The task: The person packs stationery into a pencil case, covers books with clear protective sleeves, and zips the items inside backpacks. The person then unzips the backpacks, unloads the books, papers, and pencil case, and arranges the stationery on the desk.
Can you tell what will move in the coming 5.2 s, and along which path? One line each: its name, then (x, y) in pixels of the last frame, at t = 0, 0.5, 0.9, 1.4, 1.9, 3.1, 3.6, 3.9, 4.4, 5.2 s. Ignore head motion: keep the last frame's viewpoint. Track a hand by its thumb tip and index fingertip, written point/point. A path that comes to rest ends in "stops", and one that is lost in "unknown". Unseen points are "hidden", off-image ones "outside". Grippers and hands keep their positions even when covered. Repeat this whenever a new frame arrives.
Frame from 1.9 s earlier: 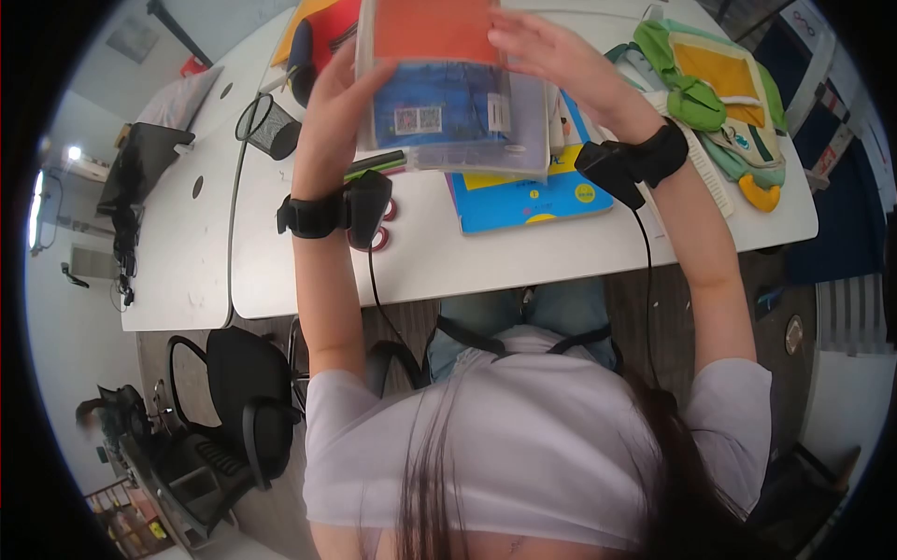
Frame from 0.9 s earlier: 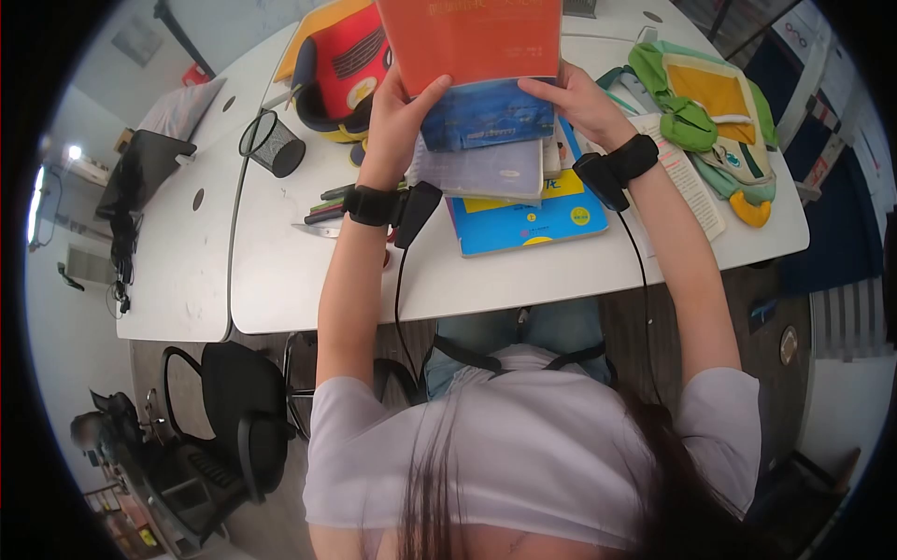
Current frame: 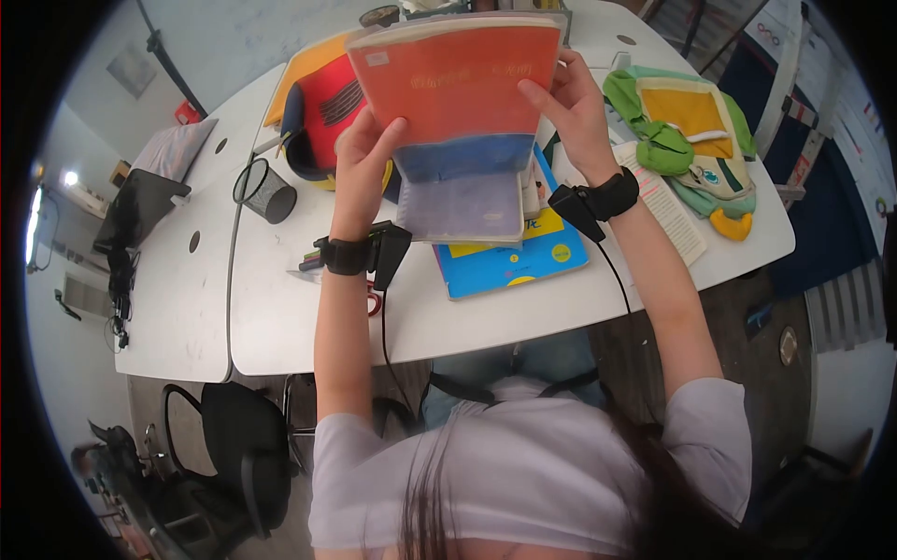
orange and blue book in clear sleeve: (462, 112) (449, 116) (449, 113) (473, 162) (523, 105) (486, 144) (477, 134) (454, 132) (571, 156) (628, 215)
booklet with printed text page: (662, 210) (662, 210) (662, 210) (662, 210) (662, 210) (662, 210) (662, 210) (662, 210) (628, 244) (635, 280)
left hand: (402, 122)/(402, 101) (426, 149)/(419, 130) (430, 154)/(415, 127) (409, 168)/(394, 161) (426, 168)/(410, 165) (445, 149)/(437, 114) (445, 152)/(426, 113) (446, 154)/(429, 128) (537, 158)/(548, 153) (626, 205)/(611, 171)
right hand: (522, 86)/(531, 59) (509, 115)/(507, 81) (496, 151)/(490, 120) (519, 157)/(517, 172) (578, 112)/(561, 117) (527, 129)/(536, 94) (538, 107)/(546, 64) (589, 168)/(591, 151) (648, 211)/(660, 203) (670, 221)/(664, 219)

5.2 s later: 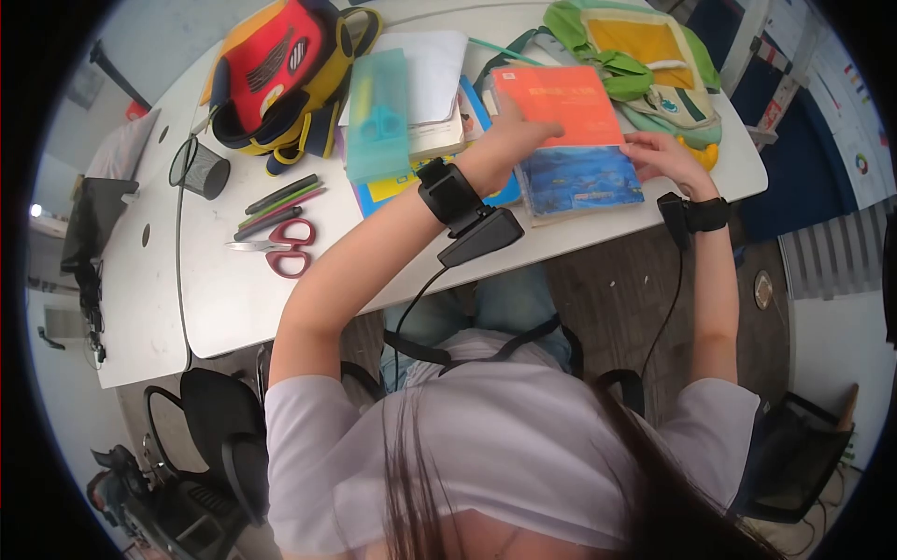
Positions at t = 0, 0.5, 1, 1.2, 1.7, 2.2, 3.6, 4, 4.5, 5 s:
orange and blue book in clear sleeve: (566, 140) (574, 141) (566, 133) (585, 88) (589, 71) (587, 72) (562, 128) (533, 136) stops
translucent teal pencil case: (378, 115) (378, 115) (378, 115) (378, 115) (378, 115) (378, 115) (464, 64) (582, 118) (564, 129) (564, 129)
left hand: (563, 128)/(546, 95) (551, 103)/(544, 85) (550, 106)/(505, 70) (559, 79)/(542, 48) (590, 57)/outside (555, 116)/(534, 76) (500, 84)/(476, 24) (624, 152)/(590, 94) (433, 80)/(417, 64) (378, 97)/(345, 101)
right hand: (622, 148)/(615, 147) (608, 108)/(594, 112) (627, 113)/(613, 99) (634, 101)/(630, 72) (638, 61)/(641, 37) (625, 70)/(631, 47) (602, 123)/(587, 121) (621, 125)/(604, 129) (531, 52)/(537, 45) (530, 71)/(534, 63)

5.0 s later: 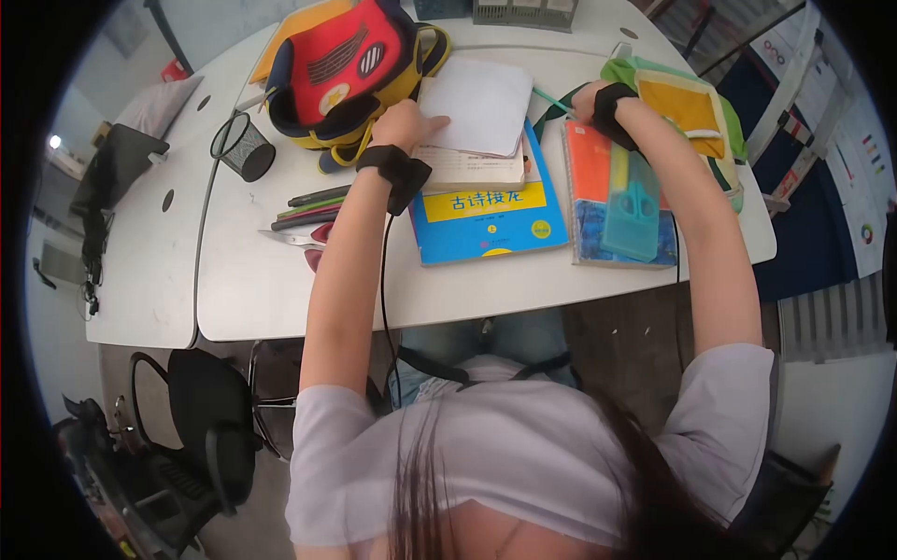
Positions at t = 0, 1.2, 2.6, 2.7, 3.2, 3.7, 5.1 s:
stack of books and white papers: (476, 148) (470, 164) (462, 109) (459, 98) (460, 78) (459, 94) (446, 92)
green pen: (558, 104) (477, 103) (558, 119) (562, 110) (569, 88) (582, 83) (524, 63)
left hand: (444, 120)/(408, 116) (431, 142)/(405, 119) (432, 104)/(416, 87) (427, 98)/(413, 70) (430, 112)/(404, 64) (437, 122)/(399, 74) (426, 113)/(399, 78)
right hand: (584, 123)/(588, 115) (460, 88)/(465, 105) (520, 101)/(533, 110) (520, 92)/(534, 98) (514, 96)/(528, 79) (521, 90)/(534, 74) (494, 93)/(511, 78)

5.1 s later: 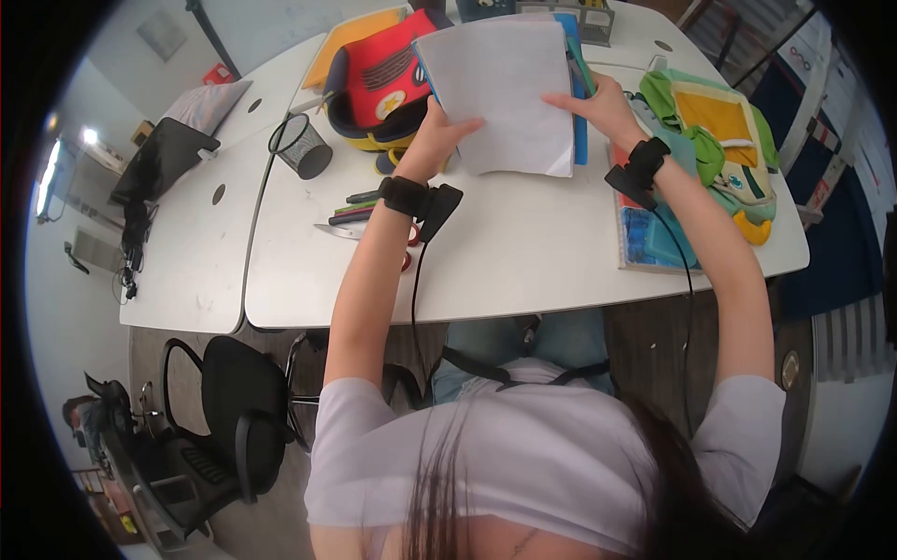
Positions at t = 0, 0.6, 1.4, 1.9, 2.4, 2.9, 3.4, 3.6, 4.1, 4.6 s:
stack of books and white papers: (505, 98) (519, 145) (629, 94) (645, 100) (631, 115) (598, 127) (553, 142) (523, 127) (490, 103) (477, 99)
green pen: (582, 70) (585, 110) hidden hidden hidden (674, 92) (618, 85) (596, 63) (559, 84) hidden
red car-shaped backpack: (384, 81) (384, 81) (425, 66) (475, 102) (464, 96) (463, 88) (476, 93) (481, 85) (508, 95) (520, 97)
left hand: (483, 119)/(456, 86) (481, 141)/(479, 145) (427, 76)/(418, 53) (542, 128)/(516, 108) (513, 90)/(501, 84) (452, 12)/outside (446, 88)/(452, 65) (457, 47)/(464, 29) (482, 50)/(487, 31) (471, 35)/(474, 16)
right hand: (546, 101)/(560, 88) (550, 130)/(540, 133) (677, 96)/(655, 97) (697, 106)/(673, 103) (686, 116)/(659, 114) (654, 115)/(629, 118) (585, 112)/(573, 118) (564, 90)/(554, 96) (518, 112)/(508, 85) (478, 146)/(472, 103)

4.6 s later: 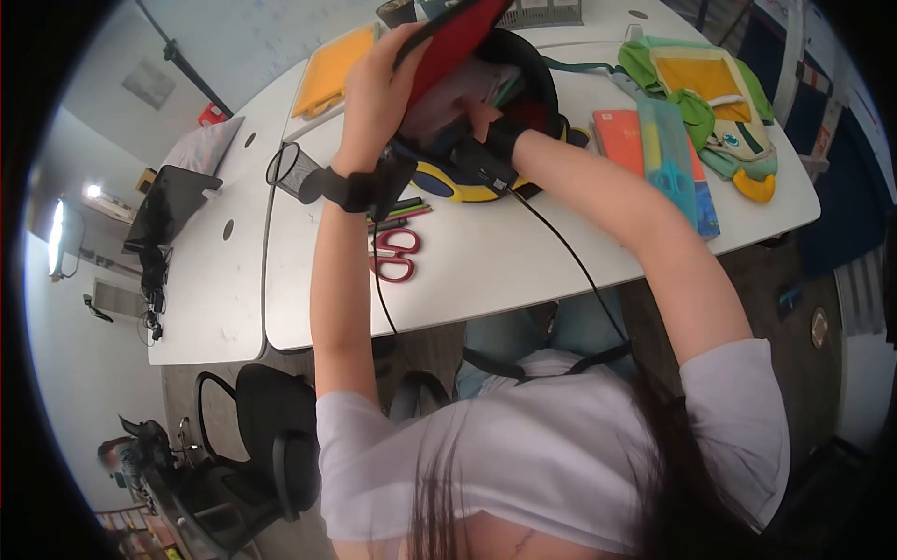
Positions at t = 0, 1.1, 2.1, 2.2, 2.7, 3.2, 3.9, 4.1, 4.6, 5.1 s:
red car-shaped backpack: (469, 95) (457, 100) (471, 98) (475, 95) (474, 102) (471, 102) (445, 109) (444, 112) (437, 117) (438, 120)
left hand: (422, 44)/(422, 25) (427, 125)/(418, 83) (401, 144)/(392, 152) (402, 142)/(394, 142) (397, 159)/(413, 113) (389, 135)/(395, 126) (425, 133)/(425, 111) (483, 149)/(483, 126) (453, 162)/(455, 152) (458, 173)/(456, 154)
right hand: (465, 147)/(452, 106) (466, 110)/(432, 84) (425, 178)/(421, 167) (415, 161)/(417, 149) (415, 136)/(419, 136) (421, 163)/(420, 149) (521, 108)/(519, 100) (527, 121)/(527, 112) (494, 51)/(505, 44) (487, 64)/(497, 58)

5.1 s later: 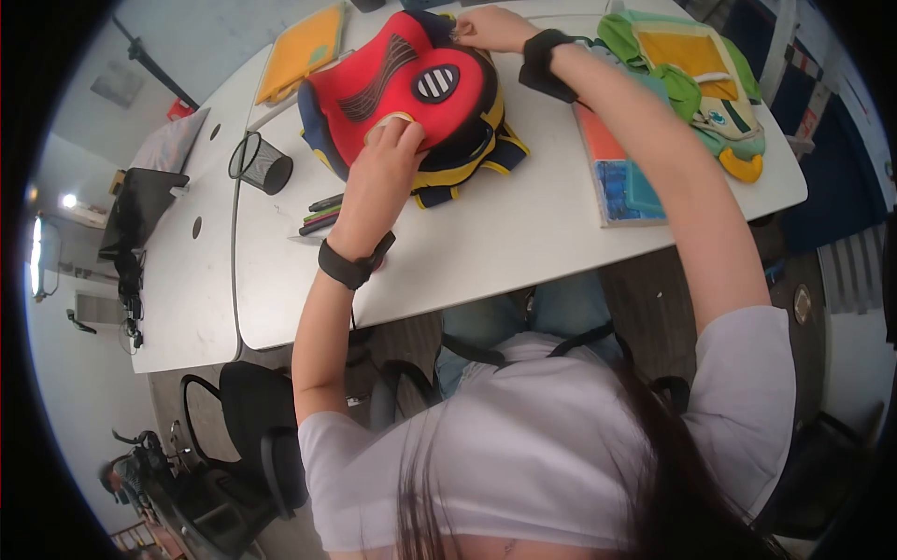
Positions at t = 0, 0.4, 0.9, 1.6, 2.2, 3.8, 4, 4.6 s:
orange and blue book in clear sleeve: (617, 157) (617, 157) (622, 153) (747, 107) (731, 118) hidden hidden hidden
translucent teal pencil case: (648, 168) (648, 168) (671, 152) (788, 138) (769, 143) hidden hidden hidden
green and yellow backpack: (687, 77) (687, 77) (687, 77) (669, 58) (627, 94) (650, 102) (630, 102) (630, 111)
left hand: (424, 156)/(421, 135) (544, 170)/(530, 116) (639, 149)/(601, 133) (700, 97)/(699, 78) (629, 140)/(621, 125) (643, 80)/(647, 62) (595, 89)/(607, 64) (573, 41)/(561, 33)
right hand: (455, 38)/(466, 31) (662, 91)/(688, 102) (657, 125)/(653, 133) (787, 140)/(780, 124) (783, 145)/(768, 135) (600, 88)/(612, 49) (626, 77)/(620, 56) (657, 66)/(632, 76)

